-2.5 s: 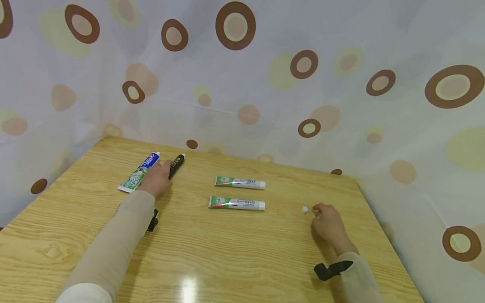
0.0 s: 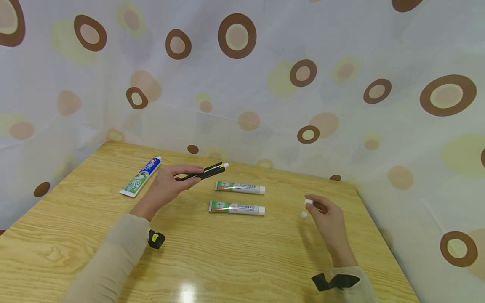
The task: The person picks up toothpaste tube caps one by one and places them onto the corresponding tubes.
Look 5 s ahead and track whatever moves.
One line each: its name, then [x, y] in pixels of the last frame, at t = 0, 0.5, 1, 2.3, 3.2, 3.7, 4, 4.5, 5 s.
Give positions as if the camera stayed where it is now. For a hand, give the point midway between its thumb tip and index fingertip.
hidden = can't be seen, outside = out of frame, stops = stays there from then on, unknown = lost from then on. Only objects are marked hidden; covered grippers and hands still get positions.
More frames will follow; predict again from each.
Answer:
black toothpaste tube: [206, 173] [217, 185] [226, 194] [235, 205] stops
wide white cap: [308, 203] [297, 196] [279, 200] [261, 207] stops
left hand: [209, 175] [218, 186] [226, 194] [235, 204] stops
right hand: [309, 197] [300, 192] [283, 195] [266, 200] stops

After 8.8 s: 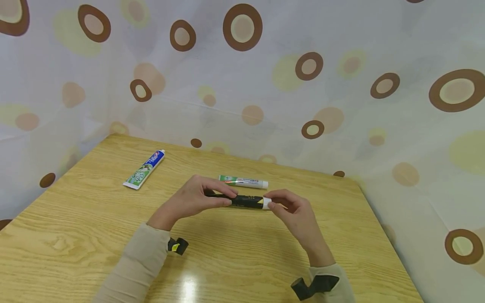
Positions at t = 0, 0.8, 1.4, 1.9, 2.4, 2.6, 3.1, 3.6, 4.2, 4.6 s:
black toothpaste tube: [239, 201] [239, 201] [239, 202] [239, 205] [240, 206] [241, 205] [242, 204] [241, 208] [240, 215] [239, 219]
wide white cap: [268, 204] [267, 203] [268, 204] [266, 207] [270, 207] [270, 207] [272, 207] [271, 211] [267, 219] [267, 221]
left hand: [240, 199] [239, 199] [240, 200] [240, 205] [236, 204] [234, 203] [231, 201] [230, 204] [232, 211] [233, 216]
right hand: [272, 198] [271, 199] [269, 201] [267, 204] [270, 203] [272, 203] [274, 203] [273, 207] [272, 213] [271, 215]

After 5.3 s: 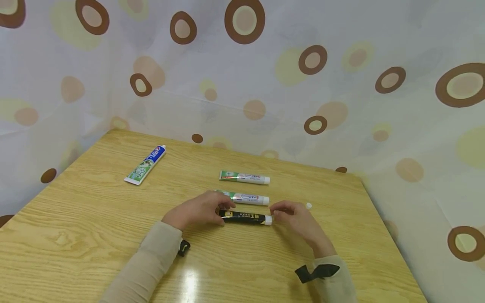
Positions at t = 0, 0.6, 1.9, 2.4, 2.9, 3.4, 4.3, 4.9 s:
blue and green toothpaste tube: [146, 165] [146, 165] [147, 164] [148, 165] [149, 165] [153, 165] [174, 160] [190, 160]
small white cap: [308, 205] [308, 205] [308, 206] [308, 206] [309, 207] [309, 207] [305, 201] [298, 196]
left hand: [236, 213] [209, 183] [164, 159] [163, 162] [161, 163] [165, 163] [184, 160] [199, 160]
right hand: [277, 208] [310, 198] [310, 201] [309, 203] [310, 204] [310, 203] [304, 197] [297, 192]

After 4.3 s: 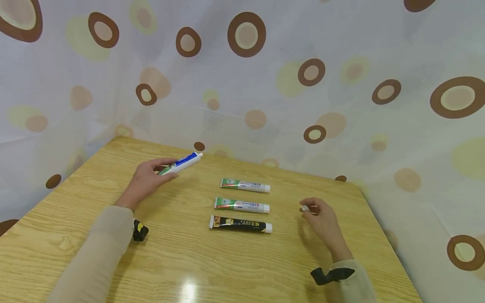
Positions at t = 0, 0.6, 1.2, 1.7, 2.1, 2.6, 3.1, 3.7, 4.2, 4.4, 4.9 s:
blue and green toothpaste tube: [177, 166] [193, 166] [211, 175] [224, 187] [232, 195] [233, 199] stops
small white cap: [305, 208] [297, 202] [285, 197] [275, 199] [272, 201] [266, 202] stops
left hand: [186, 166] [201, 166] [215, 178] [226, 191] [231, 199] [232, 201] [234, 199] stops
right hand: [304, 204] [297, 199] [288, 194] [279, 196] [277, 198] [273, 199] stops

